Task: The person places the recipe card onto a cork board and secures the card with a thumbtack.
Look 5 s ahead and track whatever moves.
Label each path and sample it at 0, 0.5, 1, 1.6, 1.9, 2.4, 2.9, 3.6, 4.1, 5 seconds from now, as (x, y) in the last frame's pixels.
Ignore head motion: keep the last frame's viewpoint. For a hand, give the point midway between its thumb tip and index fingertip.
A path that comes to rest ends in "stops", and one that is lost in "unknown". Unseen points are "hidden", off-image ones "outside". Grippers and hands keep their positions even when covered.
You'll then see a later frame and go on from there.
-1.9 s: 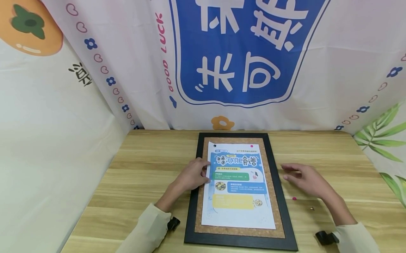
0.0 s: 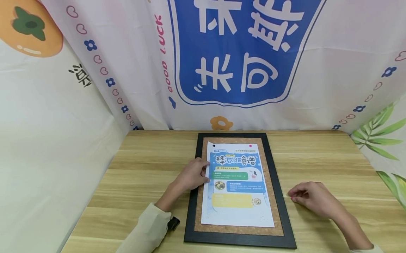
pink thumbtack: (292, 197) (290, 197) (285, 195) (275, 194) (267, 193) (259, 194) (250, 196) (236, 204) (224, 210) (211, 214)
right hand: (284, 198) (283, 196) (277, 193) (266, 192) (259, 193) (252, 193) (243, 196) (229, 204) (216, 211) (204, 215)

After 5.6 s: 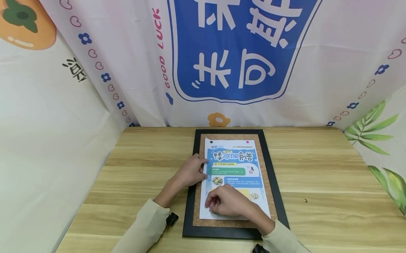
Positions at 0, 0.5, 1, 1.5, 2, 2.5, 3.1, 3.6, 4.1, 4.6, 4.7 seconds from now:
right hand: (204, 208) (203, 207) (203, 206) (203, 206) (203, 206) (215, 203) (227, 204) (236, 204) (248, 206) (258, 207) (260, 208)

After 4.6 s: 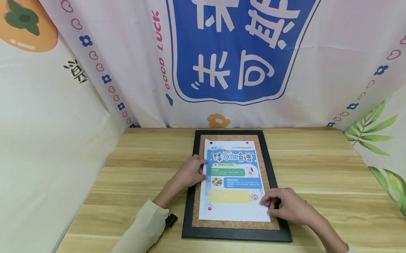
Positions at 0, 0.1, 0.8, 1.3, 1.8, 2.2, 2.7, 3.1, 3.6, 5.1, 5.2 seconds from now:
gold metal thumbtack: (305, 201) (305, 201) (305, 201) (305, 201) (305, 201) (305, 200) (303, 201) (299, 201) (287, 200) (264, 204) (263, 205)
right hand: (258, 208) (259, 208) (275, 209) (285, 208) (297, 203) (297, 201) (296, 202) (290, 201) (279, 200) (255, 205) (254, 205)

